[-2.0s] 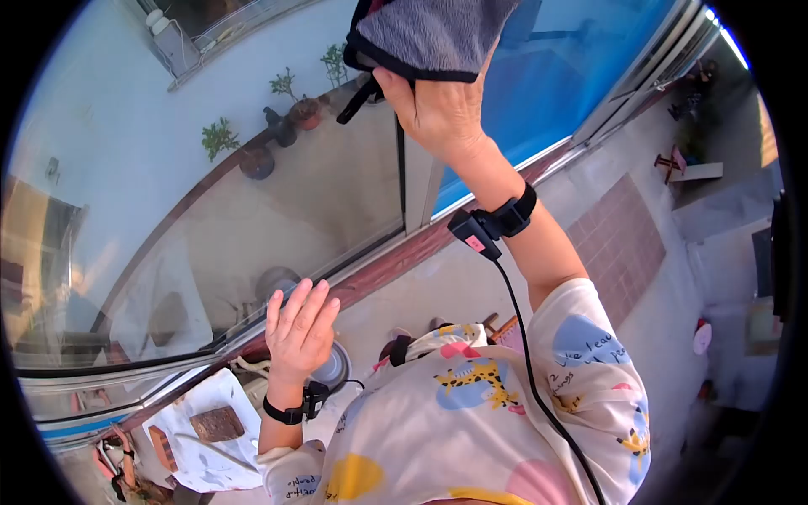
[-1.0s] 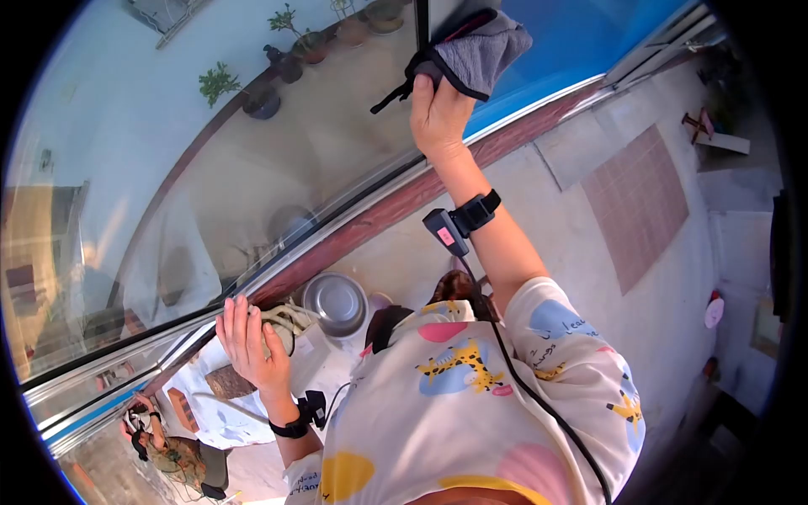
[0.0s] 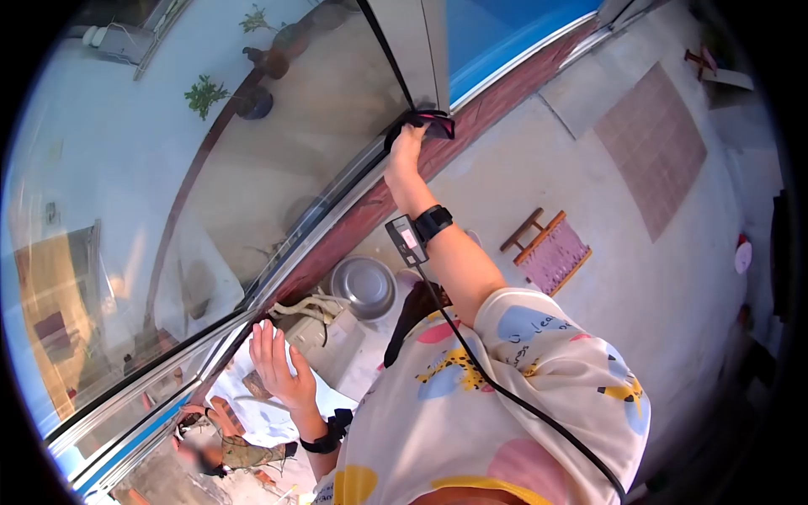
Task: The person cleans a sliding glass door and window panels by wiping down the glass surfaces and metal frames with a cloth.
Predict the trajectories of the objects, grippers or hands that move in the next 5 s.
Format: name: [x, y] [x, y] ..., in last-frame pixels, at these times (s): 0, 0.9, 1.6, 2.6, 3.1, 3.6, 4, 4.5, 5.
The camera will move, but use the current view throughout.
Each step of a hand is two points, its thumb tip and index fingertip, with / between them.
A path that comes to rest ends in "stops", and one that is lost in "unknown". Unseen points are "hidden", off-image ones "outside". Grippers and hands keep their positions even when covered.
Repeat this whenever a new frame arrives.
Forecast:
gray cleaning cloth with black trim and pink lining: [427, 125] hidden hidden hidden hidden hidden hidden [129, 381] hidden
left hand: [288, 348]/[278, 331] [261, 370]/[244, 360] [244, 372]/[227, 367] [233, 386]/[216, 382] [177, 392]/[157, 394] [105, 385]/[89, 399] [108, 386]/[91, 397] [157, 433]/[144, 441] [179, 448]/[166, 462]

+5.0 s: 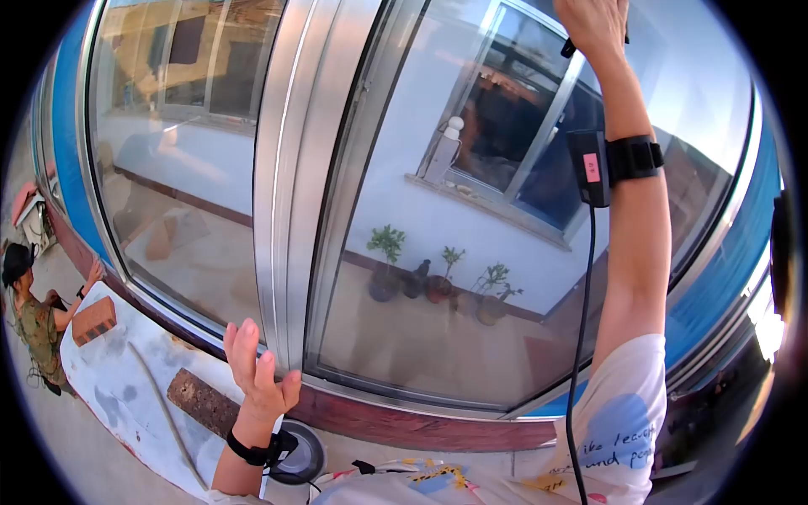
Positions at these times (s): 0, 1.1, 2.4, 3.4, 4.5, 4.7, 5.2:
gray cleaning cloth with black trim and pink lining: [578, 28] [636, 27] [650, 285] [656, 301] [557, 386] [589, 370] [590, 349]
left hand: [304, 372]/[282, 351] [657, 45]/[661, 6] [637, 330]/[659, 301] [645, 330]/[666, 313] [553, 393]/[568, 390] [583, 377]/[601, 369] [576, 378]/[595, 370]
right hand: outside [507, 442]/[504, 435] [497, 469]/[494, 465] [502, 474]/[499, 469] [509, 483]/[508, 478] [511, 486]/[509, 481] [505, 491]/[502, 488]

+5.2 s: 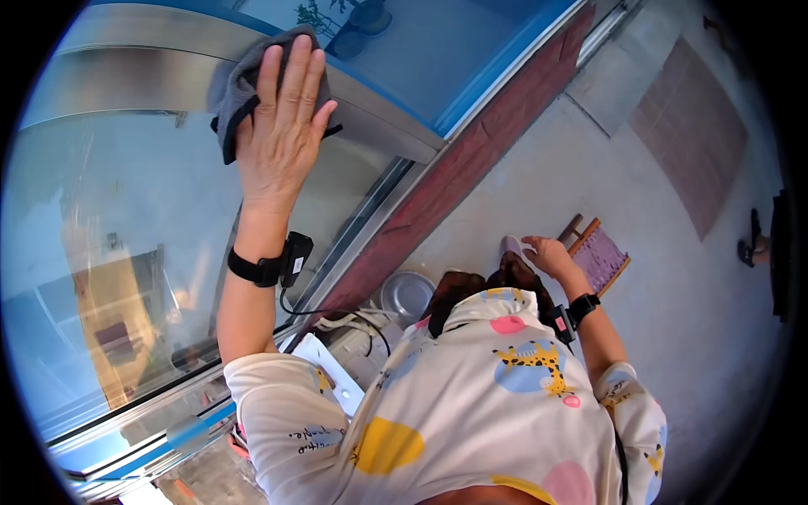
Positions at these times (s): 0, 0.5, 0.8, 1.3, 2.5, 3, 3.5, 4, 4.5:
gray cleaning cloth with black trim and pink lining: [268, 91] [414, 154] [410, 166] [310, 280] [258, 336] [299, 275] [142, 389] [174, 259] [119, 413]
left hand: [346, 114]/[346, 65] [418, 158]/[435, 138] [408, 181]/[428, 165] [316, 282]/[326, 264] [256, 332]/[255, 341] [298, 291]/[307, 289] [125, 369]/[115, 386] [225, 274]/[192, 270] [111, 397]/[96, 411]
right hand: [524, 252]/[523, 243] [535, 256]/[535, 246] [542, 270]/[542, 264] [520, 267]/[517, 258] [433, 337]/[434, 327] [423, 323]/[423, 311] [435, 312]/[435, 301] [418, 320]/[418, 306] [426, 307]/[427, 295]

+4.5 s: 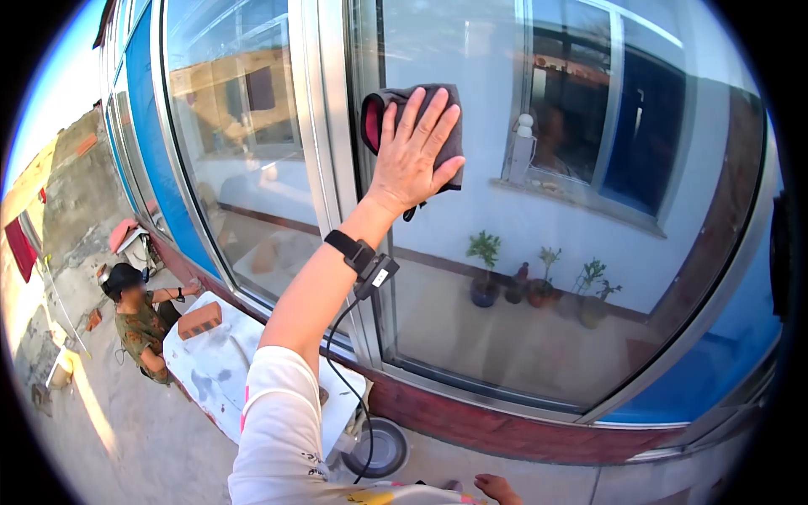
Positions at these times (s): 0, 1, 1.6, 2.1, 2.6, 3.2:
gray cleaning cloth with black trim and pink lining: [412, 133] hidden [702, 30] [718, 238] [688, 250] [644, 265]

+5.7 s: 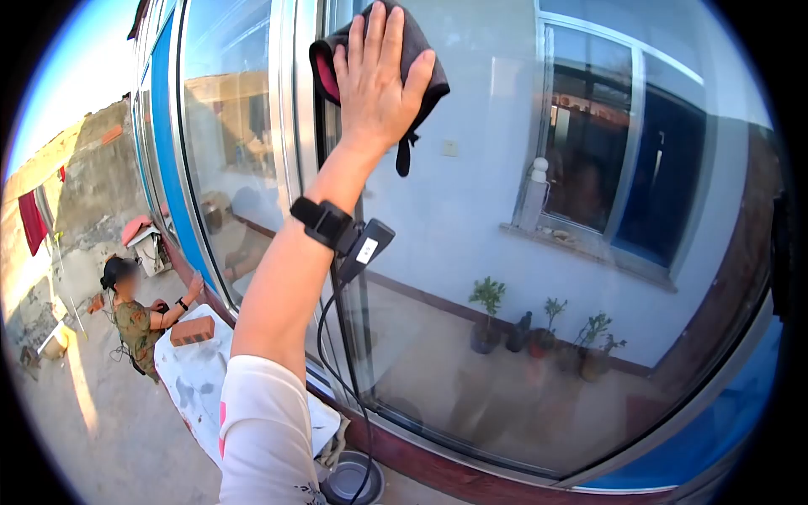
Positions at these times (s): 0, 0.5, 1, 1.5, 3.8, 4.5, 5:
gray cleaning cloth with black trim and pink lining: hidden [354, 235] [399, 348] [602, 286] hidden [747, 361] [738, 349]

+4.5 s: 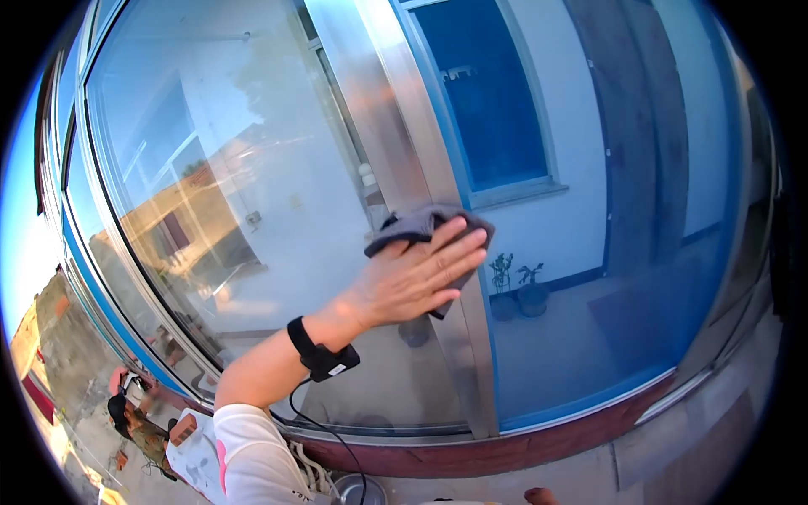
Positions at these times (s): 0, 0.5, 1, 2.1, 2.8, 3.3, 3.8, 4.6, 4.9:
gray cleaning cloth with black trim and pink lining: [429, 246] [433, 239] [475, 391] [481, 422] [416, 466] [372, 469] [465, 432] [453, 427] [416, 431]
left hand: [446, 247]/[470, 200] [480, 286]/[491, 245] [476, 401]/[502, 394] [478, 427]/[499, 424] [416, 456]/[425, 456] [369, 481]/[377, 460] [300, 494]/[303, 487] [269, 501]/[273, 496] [264, 502]/[268, 497]
right hand: [527, 494]/[527, 493] [519, 498]/[519, 498] [495, 498]/[497, 495] outside [459, 497]/[456, 496] [412, 473]/[394, 464] [482, 423]/[482, 420] [460, 427]/[468, 423] [407, 430]/[424, 435]

